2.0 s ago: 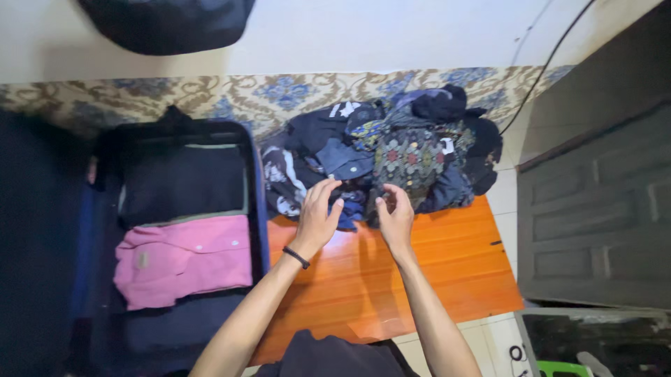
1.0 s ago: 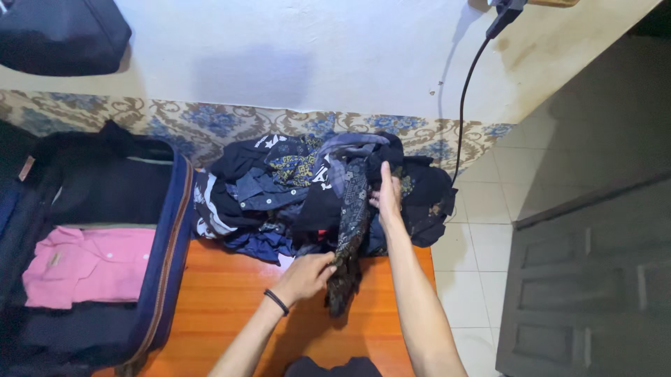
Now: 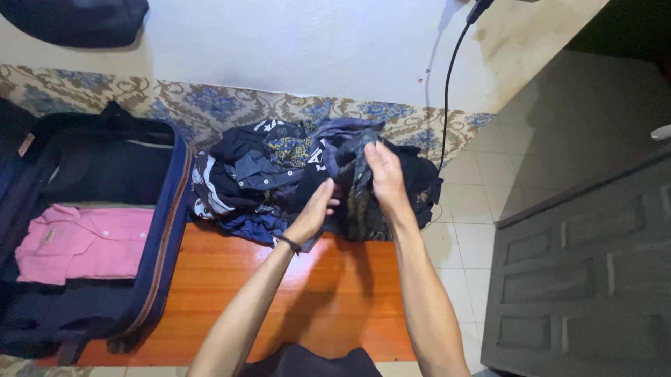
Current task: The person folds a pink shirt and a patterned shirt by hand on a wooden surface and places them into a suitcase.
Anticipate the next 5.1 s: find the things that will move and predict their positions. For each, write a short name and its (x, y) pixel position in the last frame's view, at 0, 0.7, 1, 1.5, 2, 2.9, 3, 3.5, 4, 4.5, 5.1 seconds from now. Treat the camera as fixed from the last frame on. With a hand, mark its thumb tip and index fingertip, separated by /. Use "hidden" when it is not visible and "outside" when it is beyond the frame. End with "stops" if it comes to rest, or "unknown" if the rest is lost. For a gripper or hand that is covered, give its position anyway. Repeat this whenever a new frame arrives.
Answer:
dark patterned batik shirt: (363, 194) (337, 277) (289, 338) (261, 341) (244, 355) (296, 292) (309, 287) stops
yellow-green sponge: hidden hidden (317, 302) (276, 291) (160, 309) (217, 268) (216, 269) (209, 268) (233, 272) (211, 294) outside
left hand: (330, 182)/(342, 188) (325, 199)/(349, 217) (308, 295)/(317, 291) (221, 338)/(238, 297) (220, 329)/(222, 306) (224, 283)/(203, 272) (227, 282)/(201, 270) (217, 281)/(200, 255) (225, 280)/(234, 265) (201, 304)/(209, 291) outside
right hand: (368, 144)/(358, 150) (325, 295)/(345, 291) (262, 356)/(294, 343) (283, 318)/(322, 276) (257, 318)/(261, 312) (274, 226)/(275, 219) (264, 247)/(265, 237) (259, 282)/(261, 277) (244, 277)/(251, 261) (217, 290)/(221, 280) outside

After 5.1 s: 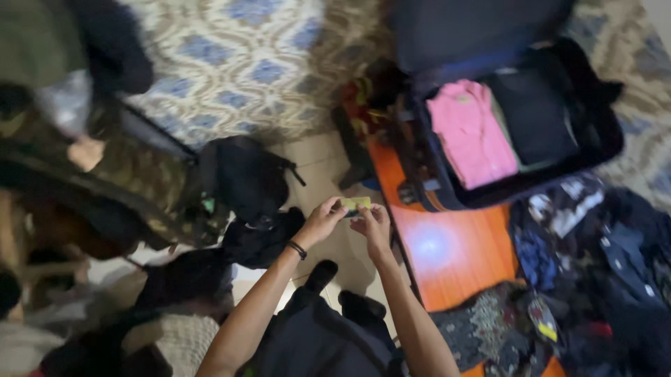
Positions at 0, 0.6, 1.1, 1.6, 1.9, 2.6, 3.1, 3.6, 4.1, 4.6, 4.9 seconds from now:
dark patterned batik shirt: (493, 330) (493, 330) (493, 330) (493, 330) (493, 330) (493, 330) (439, 330) (460, 366) outside outside outside
yellow-green sponge: (355, 206) (153, 161) (86, 122) (65, 126) (67, 106) hidden hidden hidden hidden hidden hidden
left hand: (347, 209)/(345, 201) (151, 170)/(143, 166) (84, 138)/(79, 125) (66, 144)/(67, 144) (89, 141)/(60, 119) (384, 270)/(397, 247) (478, 332)/(495, 329) (486, 376)/(484, 376) outside outside outside
right hand: (362, 207)/(364, 206) (238, 197)/(243, 192) (221, 220)/(224, 215) (243, 223)/(247, 220) (251, 219)/(255, 216) (424, 277)/(427, 274) (458, 352)/(462, 351) outside/(482, 369) outside outside outside

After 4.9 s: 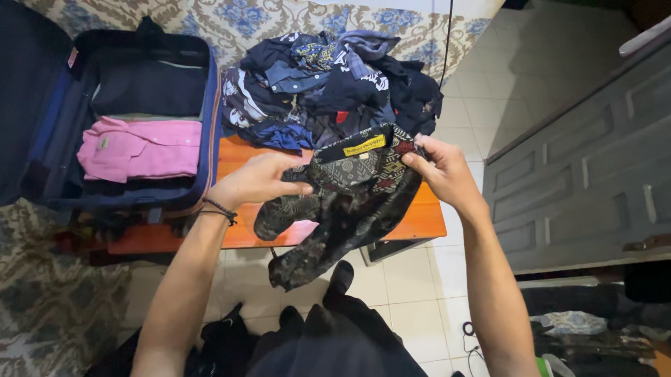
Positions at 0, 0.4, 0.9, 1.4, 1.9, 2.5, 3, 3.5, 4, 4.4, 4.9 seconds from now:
dark patterned batik shirt: (351, 199) (333, 212) (335, 234) (337, 237) (337, 220) (335, 227) stops
left hand: (309, 193)/(313, 173) (281, 169)/(281, 159) (254, 226)/(254, 220) (238, 217)/(241, 214) (265, 177)/(262, 179) (327, 206)/(325, 197) (344, 213)/(339, 196) (346, 218)/(341, 199) (348, 226)/(341, 208) (289, 206)/(281, 187) (318, 193)/(310, 176)
right hand: (405, 157)/(409, 158) (403, 189)/(410, 182) (428, 222)/(425, 219) (438, 217)/(437, 213) (403, 170)/(406, 170) (341, 216)/(346, 203) (380, 212)/(389, 196) (412, 220)/(420, 209) (361, 228)/(373, 212) (345, 209)/(354, 193) (345, 211)/(355, 194)

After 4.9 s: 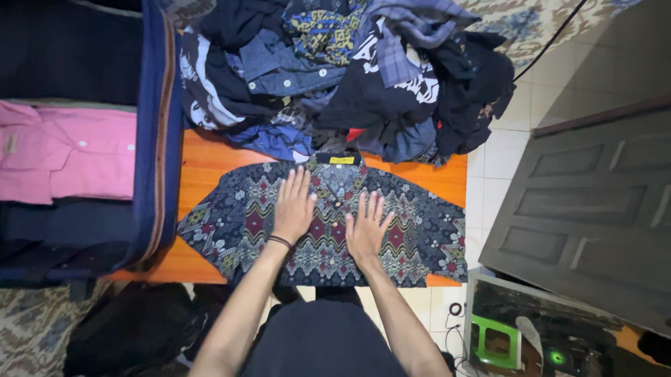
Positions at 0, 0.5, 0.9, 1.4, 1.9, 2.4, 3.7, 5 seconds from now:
left hand: (315, 195)/(307, 168) (311, 196)/(303, 171) (327, 245)/(320, 221) (245, 256)/(241, 239) (229, 274)/(212, 278) (228, 273)/(234, 273) (226, 158)/(227, 162) (304, 195)/(291, 171)
right hand: (347, 214)/(364, 192) (400, 208)/(414, 187) (332, 247)/(341, 225) (407, 258)/(421, 245) (416, 278)/(428, 278) (420, 280)/(420, 282) (441, 168)/(445, 172) (397, 196)/(420, 178)

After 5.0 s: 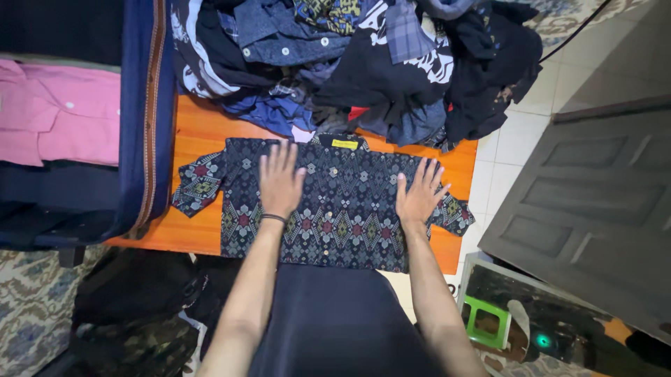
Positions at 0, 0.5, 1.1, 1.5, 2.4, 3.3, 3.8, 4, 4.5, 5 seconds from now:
dark patterned batik shirt: (328, 205) (328, 205) (328, 205) (328, 205) (328, 205) (328, 205) (332, 200) (334, 198) (332, 206) (322, 241)
left hand: (303, 168)/(291, 142) (289, 164)/(275, 139) (341, 179)/(341, 154) (333, 178)/(327, 150) (347, 238)/(348, 215) (241, 218)/(223, 197) (234, 202)/(221, 199) (238, 195)/(232, 196) (217, 205)/(218, 206) (181, 275)/(181, 276)
right hand: (401, 175)/(427, 158) (382, 176)/(404, 156) (417, 176)/(434, 158) (348, 186)/(361, 162) (363, 234)/(375, 212) (366, 232)/(381, 211) (427, 213)/(438, 213) (428, 211)/(430, 211) (453, 221)/(451, 219) (488, 288)/(488, 287)

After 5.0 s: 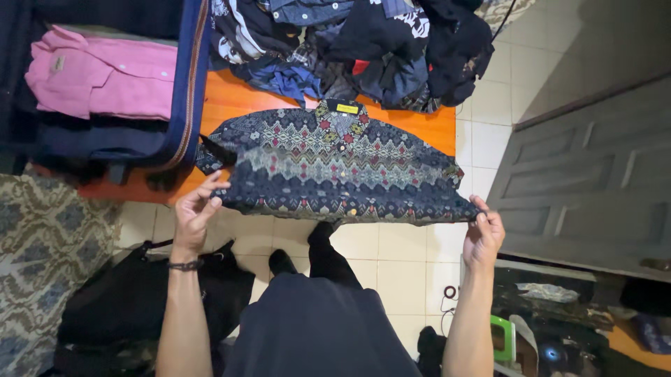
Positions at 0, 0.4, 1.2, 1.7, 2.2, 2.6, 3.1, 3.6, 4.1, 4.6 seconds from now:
left hand: (220, 200)/(219, 203) (219, 215)/(219, 213) (252, 125)/(249, 129) (364, 159)/(365, 140) (359, 164)/(358, 143) (358, 163)/(358, 142) (366, 188)/(363, 165) (270, 180)/(253, 162) (339, 167)/(333, 142) (328, 156)/(318, 134)
right hand: (480, 215)/(480, 215) (472, 235)/(472, 234) (434, 143)/(435, 146) (356, 163)/(362, 145) (425, 160)/(442, 149) (385, 190)/(397, 171) (367, 185)/(379, 167) (359, 188)/(371, 167) (359, 188)/(371, 167) (344, 176)/(353, 157)

